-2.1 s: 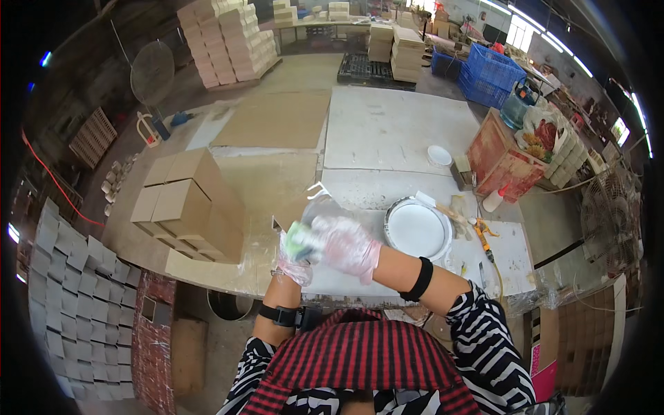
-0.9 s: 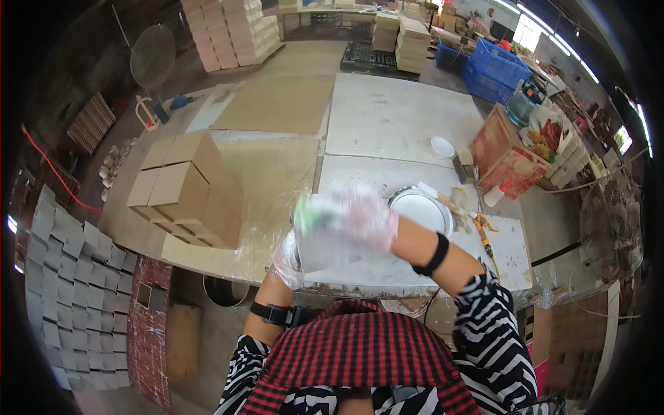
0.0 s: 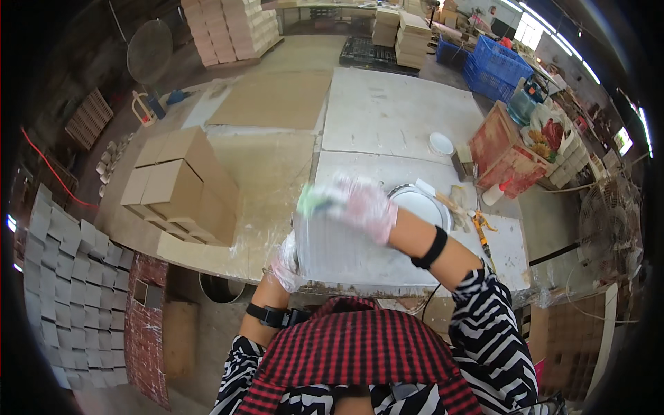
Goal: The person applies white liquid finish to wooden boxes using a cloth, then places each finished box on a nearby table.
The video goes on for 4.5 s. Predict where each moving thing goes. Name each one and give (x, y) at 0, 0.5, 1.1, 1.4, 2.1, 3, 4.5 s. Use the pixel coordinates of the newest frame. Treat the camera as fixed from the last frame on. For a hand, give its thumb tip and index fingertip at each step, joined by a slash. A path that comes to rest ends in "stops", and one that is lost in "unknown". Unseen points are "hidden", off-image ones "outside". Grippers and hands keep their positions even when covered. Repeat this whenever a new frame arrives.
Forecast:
green cloth: (314, 200) (331, 178) (334, 230) (329, 252) (324, 247) (328, 220) (333, 203)
white-coated wooden box: (328, 247) (328, 246) (335, 254) (338, 246) (338, 247) (338, 244) (308, 225)
left hand: (310, 221)/(326, 219) (312, 240)/(325, 229) (313, 229)/(332, 228) (310, 226)/(331, 226) (315, 228)/(332, 225) (310, 234)/(324, 229) (291, 220)/(309, 213)
right hand: (326, 215)/(310, 200) (330, 182)/(329, 173) (332, 234)/(328, 220) (336, 258)/(327, 242) (331, 250)/(320, 238) (333, 231)/(324, 217) (328, 222)/(323, 209)

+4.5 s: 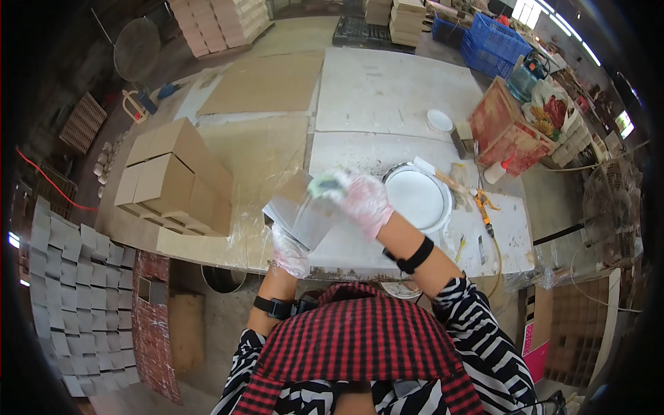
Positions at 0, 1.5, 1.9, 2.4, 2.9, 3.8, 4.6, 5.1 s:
green cloth: (325, 187) (261, 220) (311, 175) (351, 159) (353, 178) (299, 225) (308, 212) (309, 152)
white-coated wooden box: (302, 211) (309, 201) (300, 211) (313, 208) (304, 202) (295, 197) (315, 205) (317, 208)
left hand: (284, 207)/(303, 198) (290, 210)/(302, 201) (284, 203)/(298, 192) (282, 202)/(300, 191) (275, 197)/(297, 185) (269, 197)/(294, 183) (294, 191)/(319, 185) (293, 195)/(314, 186)
right hand: (321, 207)/(315, 194) (280, 220)/(273, 213) (307, 198)/(303, 174) (349, 157)/(354, 146) (355, 174)/(362, 161) (316, 229)/(312, 210) (323, 215)/(304, 206) (314, 168)/(309, 152)

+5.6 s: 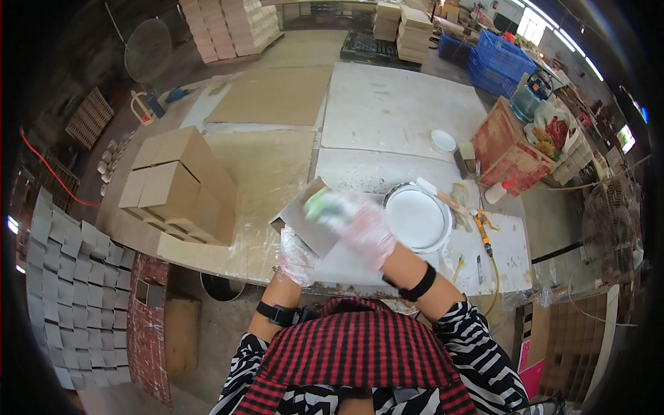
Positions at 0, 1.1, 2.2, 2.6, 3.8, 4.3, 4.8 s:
green cloth: (321, 204) (307, 189) (303, 202) (358, 181) (227, 273) (200, 258) (196, 219)
white-coated wooden box: (309, 218) (300, 224) (306, 222) (316, 225) (237, 243) (219, 254) (212, 265)
left hand: (298, 213)/(315, 201) (284, 218)/(296, 205) (287, 219)/(301, 207) (311, 236)/(310, 215) (227, 257)/(236, 242) (208, 258)/(216, 244) (196, 265)/(208, 248)
right hand: (326, 220)/(320, 204) (315, 204)/(309, 192) (312, 216)/(306, 202) (362, 177)/(362, 166) (243, 276)/(232, 263) (211, 264)/(202, 252) (204, 233)/(198, 225)

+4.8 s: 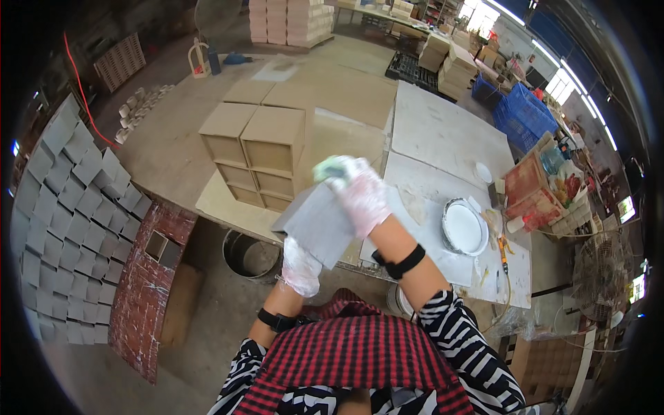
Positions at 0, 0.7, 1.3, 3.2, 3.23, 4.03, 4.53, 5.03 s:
green cloth: (330, 170) (356, 179) (350, 195) (213, 263) (211, 262) (203, 259) (218, 264) (224, 253)
white-coated wooden box: (316, 223) (307, 217) hidden (239, 230) (238, 229) (229, 235) (223, 239) (221, 240)
left hand: (298, 219)/(314, 205) (314, 222)/(313, 201) unknown
right hand: (334, 186)/(330, 177) (358, 167)/(354, 158) (360, 186)/(345, 196) (227, 254)/(217, 245) (225, 262)/(213, 255) (216, 264)/(207, 247) (233, 261)/(224, 251) (236, 259)/(224, 245)

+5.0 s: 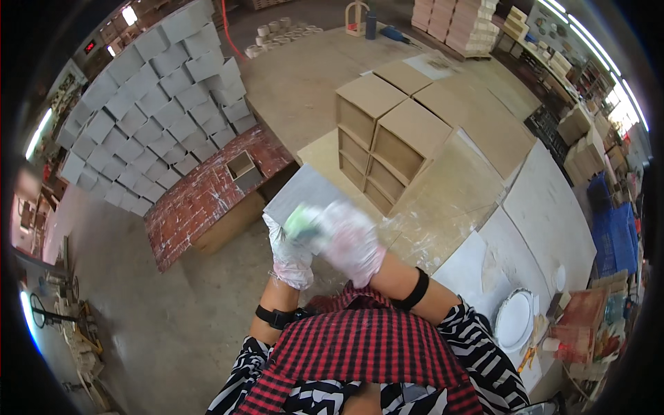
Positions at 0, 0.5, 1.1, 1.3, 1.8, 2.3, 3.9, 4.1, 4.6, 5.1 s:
green cloth: (304, 223) (350, 205) (310, 197) (307, 202) (318, 218) (329, 267) (379, 316) (379, 313) (387, 308) (390, 303)
white-coated wooden box: (306, 203) (259, 212) (202, 219) (211, 208) (217, 191) stops
left hand: (267, 216)/(297, 197) (281, 221)/(260, 206) (208, 214)/(207, 213) (212, 197)/(215, 199) (215, 172)/(219, 173) (209, 222)/(216, 227) (266, 302)/(268, 305) (267, 305)/(268, 308) (271, 289)/(273, 297) (270, 297)/(274, 305)
right hand: (311, 235)/(308, 216) (347, 196)/(348, 189) (306, 190)/(307, 185) (304, 195)/(307, 191) (316, 211)/(322, 208) (329, 260)/(333, 258) (380, 308)/(383, 304) (380, 306)/(383, 302) (386, 304)/(388, 299) (390, 298)/(390, 294)

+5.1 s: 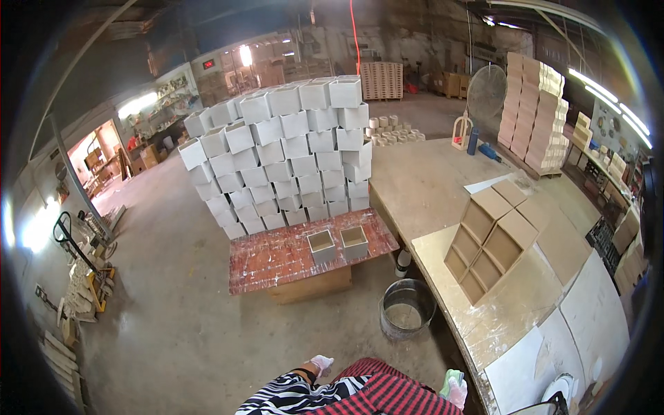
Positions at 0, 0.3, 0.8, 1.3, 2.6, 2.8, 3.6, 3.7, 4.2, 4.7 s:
green cloth: (451, 384) (449, 384) (449, 388) (449, 389) (454, 414) outside outside (471, 411) (486, 405) (551, 409)
bare wooden box: (511, 238) (511, 238) (511, 238) (511, 238) (511, 238) (511, 238) (498, 242) (497, 240) (500, 237) (525, 332)
left hand: (334, 359)/(334, 367) (334, 357)/(332, 365) (338, 360)/(333, 367) (340, 359)/(334, 367) (417, 304)/(416, 293) (451, 274)/(454, 258) (515, 236)/(522, 220) (512, 235)/(520, 220) (525, 228)/(524, 222) (540, 306)/(541, 308)
right hand: (453, 378)/(453, 376) (451, 378)/(450, 376) (451, 382)/(450, 379) (452, 383)/(451, 380) (456, 411)/(456, 408) outside (472, 413)/(472, 412) (477, 407)/(479, 407) (495, 402)/(494, 405) (550, 408)/(550, 412)

